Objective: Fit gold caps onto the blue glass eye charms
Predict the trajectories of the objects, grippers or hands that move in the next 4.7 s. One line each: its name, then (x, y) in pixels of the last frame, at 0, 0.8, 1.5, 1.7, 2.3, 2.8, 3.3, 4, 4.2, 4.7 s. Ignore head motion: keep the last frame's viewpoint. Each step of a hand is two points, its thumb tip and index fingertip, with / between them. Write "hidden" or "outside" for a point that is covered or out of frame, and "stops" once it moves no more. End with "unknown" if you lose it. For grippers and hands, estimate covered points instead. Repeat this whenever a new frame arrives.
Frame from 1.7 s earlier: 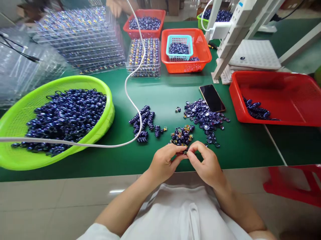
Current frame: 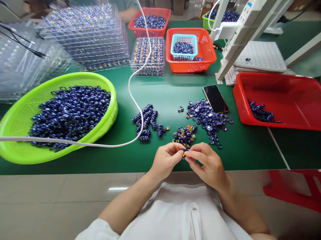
blue and gold eye charm: (185, 155) (189, 152) (188, 157) (190, 158) (189, 158) (187, 159) (189, 159) (192, 159) (190, 158) (181, 146)
left hand: (186, 152)/(185, 151) (189, 152)/(190, 150) (191, 153)/(189, 153) (191, 155)/(191, 154) (188, 156)/(192, 154) (185, 157)/(190, 156) (187, 157)/(191, 154) (190, 158)/(194, 156) (188, 155)/(190, 153) (185, 145)/(184, 143)
right hand: (190, 158)/(186, 156) (192, 150)/(193, 152) (195, 161)/(189, 157) (196, 159)/(191, 155) (195, 157)/(189, 152) (194, 158)/(188, 154) (194, 156)/(192, 157) (197, 156)/(194, 157) (211, 152)/(207, 152) (220, 149)/(217, 145)

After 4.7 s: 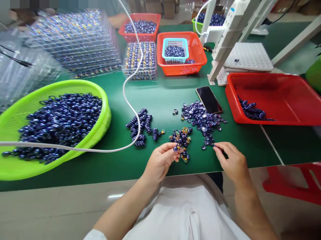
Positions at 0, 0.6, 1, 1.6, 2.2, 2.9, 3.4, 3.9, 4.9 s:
blue and gold eye charm: (176, 149) (178, 151) (178, 150) (177, 152) (181, 156) (185, 158) (185, 160) (185, 160) (185, 158)
round blue cap: (213, 145) (182, 149) (179, 146) (182, 152) (183, 153) (184, 153) stops
left hand: (178, 148)/(178, 146) (179, 150)/(178, 146) (179, 148)/(178, 145) (179, 150)/(178, 147) (180, 154)/(179, 150) (181, 157)/(185, 151) (182, 159)/(186, 154) (181, 159)/(186, 154) (181, 159)/(187, 152)
right hand: (215, 149)/(212, 146) (187, 159)/(183, 148) (186, 158)/(180, 148) (188, 160)/(184, 153) (186, 157)/(186, 154) (187, 155)/(185, 152) (185, 157)/(183, 151) (186, 157)/(184, 152) (189, 156)/(186, 153)

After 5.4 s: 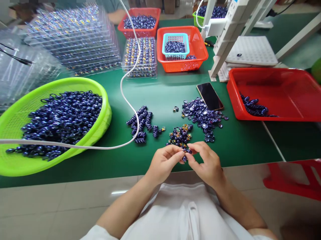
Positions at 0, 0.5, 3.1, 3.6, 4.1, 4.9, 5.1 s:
blue and gold eye charm: (185, 157) (184, 158) (188, 156) (172, 163) hidden hidden hidden
round blue cap: (188, 151) (185, 156) (189, 155) (173, 162) hidden hidden hidden
gold charm fitting: hidden hidden hidden hidden (189, 137) (185, 145) (186, 142)
left hand: (185, 153)/(185, 156) (191, 165)/(188, 146) (187, 165)/(185, 145) (167, 164)/(167, 167) (74, 121)/(69, 117) (183, 149)/(186, 141) (183, 146)/(186, 139)
right hand: (189, 154)/(187, 148) (186, 159)/(183, 156) (188, 157)/(183, 153) (190, 169)/(184, 151) (196, 142)/(190, 138) (189, 147)/(187, 146) (191, 144)/(188, 141)

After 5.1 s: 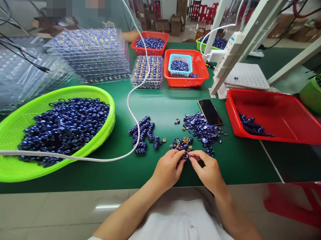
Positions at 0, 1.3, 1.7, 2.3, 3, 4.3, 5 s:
gold charm fitting: (187, 156) (186, 163) (185, 165) (186, 165) (186, 169) (181, 173) (181, 172)
left hand: (183, 160)/(186, 152) (185, 167)/(189, 164) (185, 170)/(189, 166) (184, 168)/(188, 171) (162, 151)/(161, 144) (155, 155)/(161, 152) (153, 154)/(159, 149)
right hand: (192, 158)/(188, 155) (191, 161)/(191, 163) (185, 166)/(185, 163) (191, 167)/(185, 165) (192, 169)/(191, 173) (187, 174)/(187, 177) (188, 172)/(187, 176)

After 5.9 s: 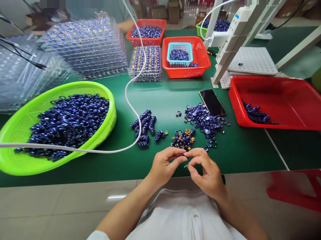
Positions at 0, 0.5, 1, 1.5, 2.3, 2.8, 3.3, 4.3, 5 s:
gold charm fitting: (186, 166) (187, 167) (186, 165) (187, 158) (185, 160) (183, 155) (183, 157) (183, 159) (184, 160)
left hand: (186, 158)/(186, 154) (185, 160)/(183, 155) (185, 162)/(187, 154) (187, 162)/(192, 155) (184, 162)/(194, 153) (182, 159)/(184, 150) (182, 160)/(184, 152) (182, 157)/(184, 153) (187, 158)/(187, 155)
right hand: (191, 165)/(191, 169) (192, 167)/(191, 170) (191, 166)/(190, 169) (192, 157)/(192, 161) (188, 158)/(192, 161) (184, 155)/(187, 159) (186, 155)/(186, 158) (186, 155)/(186, 159) (189, 163)/(184, 162)

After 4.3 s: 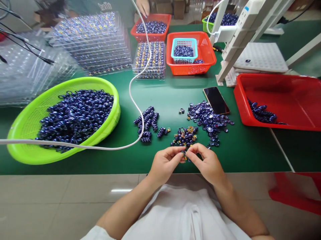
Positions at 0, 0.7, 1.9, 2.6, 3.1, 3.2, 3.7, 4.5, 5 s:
gold charm fitting: (185, 156) (186, 156) (190, 158) (192, 159) (192, 158) (192, 156) (196, 159) (192, 154) (191, 154)
blue eye charm body: (184, 154) (186, 156) (191, 159) (191, 163) (191, 162) (192, 160) (195, 163) (190, 157) (190, 157)
round blue cap: hidden hidden hidden (209, 146) (209, 146) (209, 146) (209, 146) (208, 146) (192, 150)
left hand: (184, 154)/(186, 150) (189, 155)/(189, 152) (191, 155)/(191, 153) (194, 159)/(192, 156) (191, 158)/(193, 156) (191, 158)/(192, 155) (194, 160)/(196, 158) (192, 154)/(192, 154) (191, 152)/(192, 150)
right hand: (189, 152)/(188, 156) (191, 160)/(186, 159) (198, 164)/(189, 166) (197, 160)/(193, 157) (197, 159)/(193, 156) (198, 157)/(193, 155) (199, 159)/(196, 160) (211, 149)/(207, 146) (194, 154)/(192, 154)

